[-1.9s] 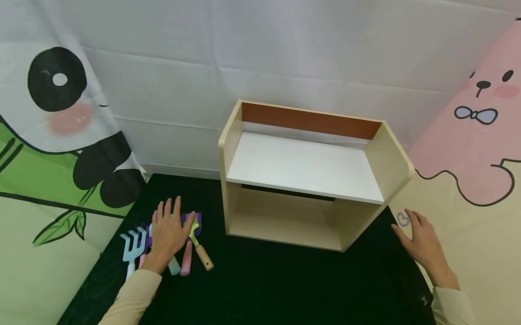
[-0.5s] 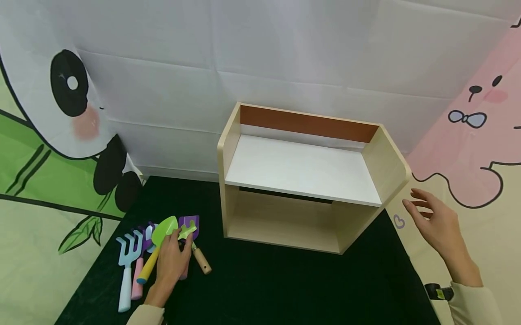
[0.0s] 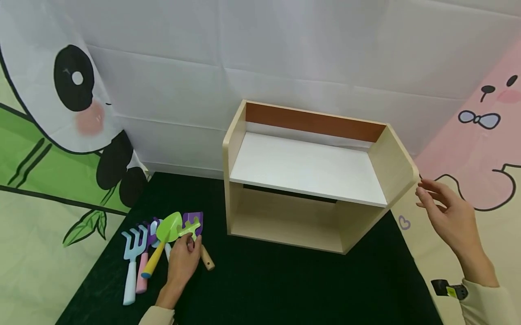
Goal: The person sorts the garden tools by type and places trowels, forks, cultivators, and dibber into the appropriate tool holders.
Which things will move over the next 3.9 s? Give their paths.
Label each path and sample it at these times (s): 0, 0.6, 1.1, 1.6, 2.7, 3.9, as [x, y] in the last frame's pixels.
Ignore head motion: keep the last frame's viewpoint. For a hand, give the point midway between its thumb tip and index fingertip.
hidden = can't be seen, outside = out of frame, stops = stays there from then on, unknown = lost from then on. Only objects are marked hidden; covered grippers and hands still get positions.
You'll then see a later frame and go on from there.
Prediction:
left hand: [190, 234] [195, 244] [199, 249] stops
right hand: [410, 188] [412, 178] [408, 177] stops

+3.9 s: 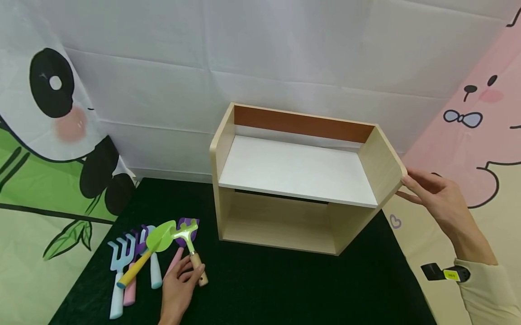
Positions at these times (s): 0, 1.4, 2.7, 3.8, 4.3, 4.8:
green hand rake with wooden handle: [193, 253] [215, 252] [249, 234] [283, 206] [296, 193] [306, 183]
left hand: [191, 255] [212, 259] [245, 242] [276, 219] [289, 206] [299, 194]

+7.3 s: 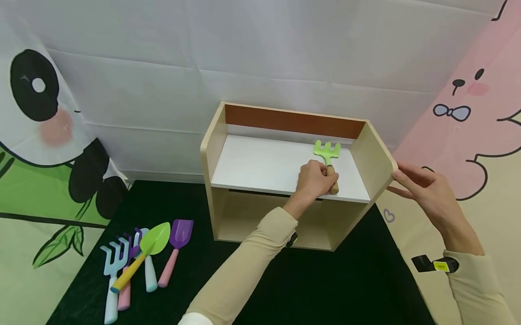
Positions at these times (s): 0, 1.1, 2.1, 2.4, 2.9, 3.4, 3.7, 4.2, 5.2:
left hand: [324, 178] [320, 173] [308, 197] [298, 203] [285, 213] [273, 220] [266, 225] [252, 233] [223, 244]

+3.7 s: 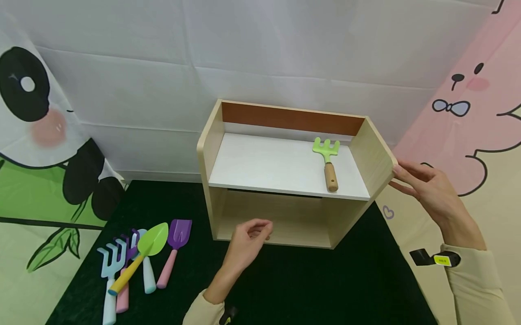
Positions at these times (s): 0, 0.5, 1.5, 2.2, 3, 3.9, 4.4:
left hand: [265, 225] [251, 232] [222, 244] [206, 249] [188, 251] [167, 254] [163, 260]

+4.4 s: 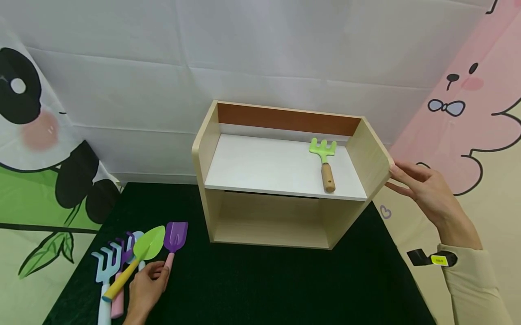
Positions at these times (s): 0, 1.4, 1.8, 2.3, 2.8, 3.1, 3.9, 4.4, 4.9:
purple shovel with pink handle: [172, 253] [176, 254] [178, 256] [180, 258] [183, 258] [187, 261] [209, 261] [225, 259] [240, 250]
left hand: [159, 263] [169, 267] [171, 270] [174, 272] [179, 274] [183, 279] [204, 277] [220, 275] [233, 267]

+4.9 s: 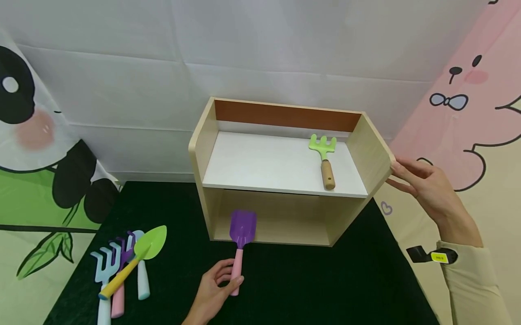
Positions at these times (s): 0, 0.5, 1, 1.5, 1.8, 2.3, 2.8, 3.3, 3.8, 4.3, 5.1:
purple shovel with pink handle: [239, 249] [254, 240] [264, 232] [276, 224] [285, 221] [293, 216] [298, 214] [301, 215] stops
left hand: [233, 266] [246, 256] [257, 247] [269, 240] [277, 236] [286, 230] [292, 227] [296, 228] [298, 226] stops

